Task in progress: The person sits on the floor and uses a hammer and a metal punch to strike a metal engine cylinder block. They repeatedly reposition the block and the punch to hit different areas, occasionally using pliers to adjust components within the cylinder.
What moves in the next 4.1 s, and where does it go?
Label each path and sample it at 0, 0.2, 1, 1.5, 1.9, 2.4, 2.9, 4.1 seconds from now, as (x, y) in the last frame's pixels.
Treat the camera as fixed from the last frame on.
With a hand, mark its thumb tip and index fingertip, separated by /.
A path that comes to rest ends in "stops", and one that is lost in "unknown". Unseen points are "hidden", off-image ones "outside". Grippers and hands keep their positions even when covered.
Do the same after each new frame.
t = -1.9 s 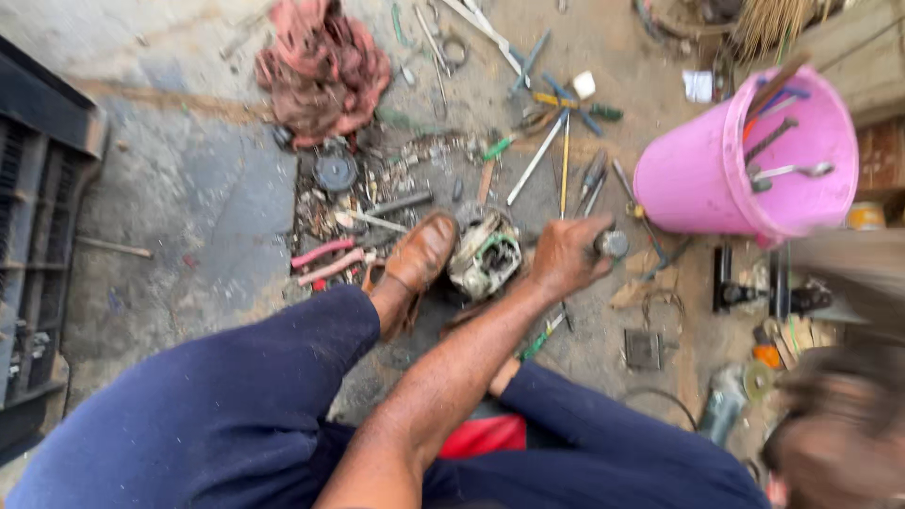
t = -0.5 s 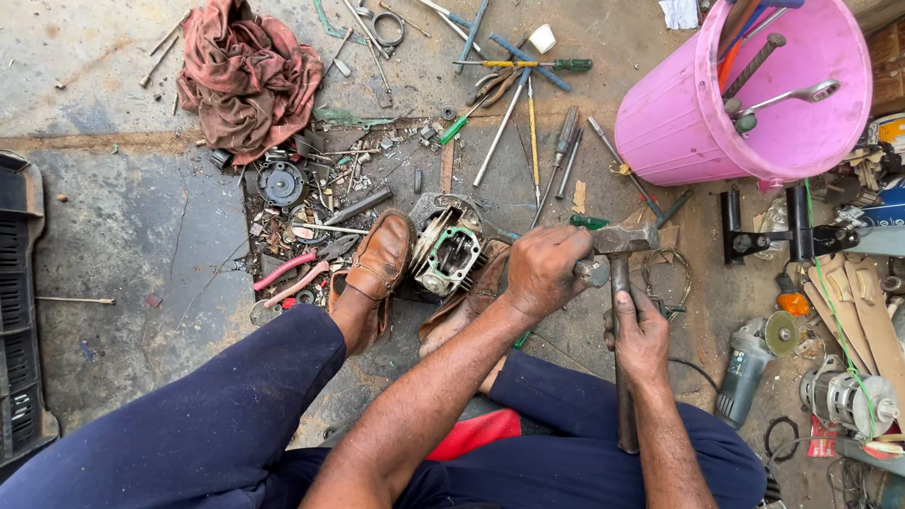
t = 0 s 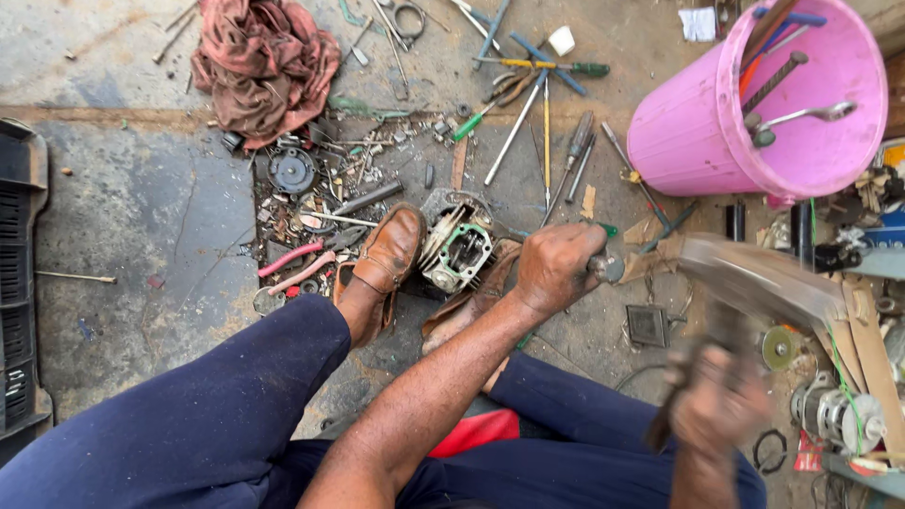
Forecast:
steel sledge hammer: (733, 318) (685, 314) (698, 321) (723, 327) (655, 317) (625, 273) (591, 287) (547, 272)
metal punch: (573, 256) (559, 248) (565, 261) (571, 259) (545, 261) (544, 287) (530, 304) (494, 291)
left hand: (606, 257)/(594, 246) (596, 252)/(584, 241) (609, 263)/(589, 249) (611, 259)/(596, 243) (593, 254)/(577, 245) (587, 331)/(595, 321) (550, 351)/(555, 347) (407, 249)/(431, 216)
right hand: (714, 347)/(719, 317) (670, 340)/(688, 308) (673, 343)/(680, 312) (710, 351)/(724, 312) (650, 350)/(657, 319) (618, 282)/(634, 263) (586, 285)/(598, 276) (534, 284)/(557, 266)

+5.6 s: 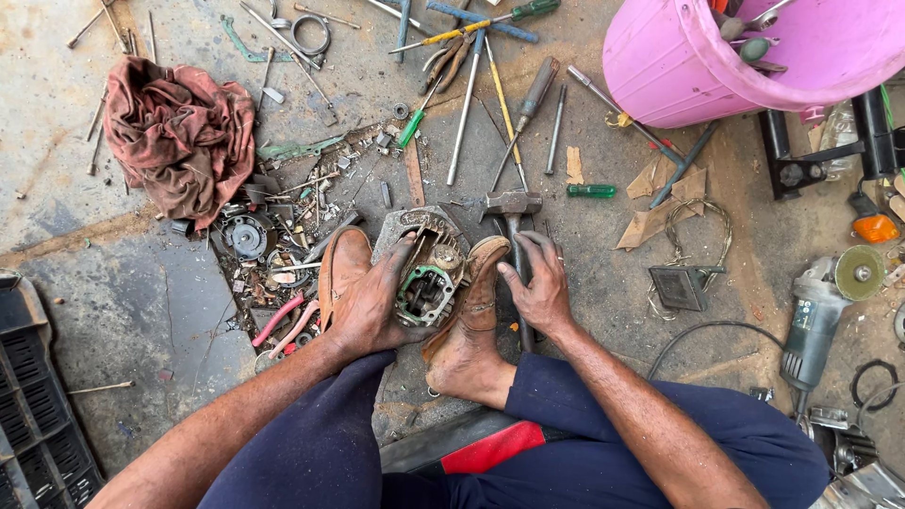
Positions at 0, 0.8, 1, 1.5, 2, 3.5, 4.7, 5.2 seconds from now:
engine cylinder block with green gasket: (427, 280) (431, 273) (427, 270) (415, 275) (415, 275) (451, 284) (457, 284) (459, 284)
pink-handled pliers: (293, 317) (293, 317) (293, 317) (293, 317) (283, 312) (537, 298) (521, 326) (498, 325)
left hand: (434, 329)/(409, 237) (434, 322)/(408, 221) (428, 323)/(401, 222) (247, 287)/(230, 273) (287, 332)/(266, 321) (461, 316)/(442, 237) (462, 327)/(447, 249) (463, 324)/(454, 258)
right hand: (500, 268)/(520, 236) (527, 257)/(532, 245) (517, 293)/(548, 268) (512, 298)/(525, 270) (499, 276)/(517, 248) (521, 350)/(514, 326) (528, 366)/(546, 306) (488, 378)/(528, 320)

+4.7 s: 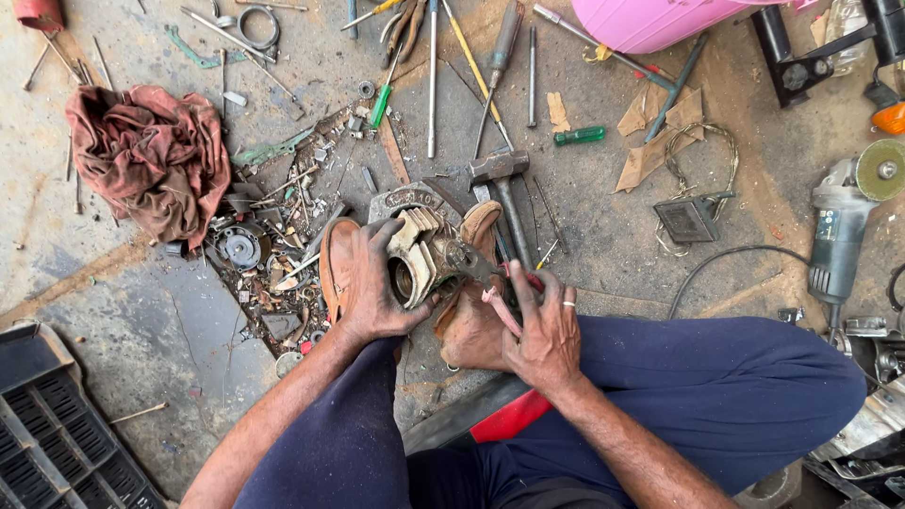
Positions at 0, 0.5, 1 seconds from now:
engine cylinder block with green gasket: (423, 254) (426, 255) (448, 259)
pink-handled pliers: (501, 286) (482, 289) (491, 311)
left hand: (435, 298)/(398, 221) (437, 294)/(407, 230) (466, 300)/(456, 230)
right hand: (512, 324)/(516, 261) (478, 342)/(507, 278) (473, 361)/(484, 295)

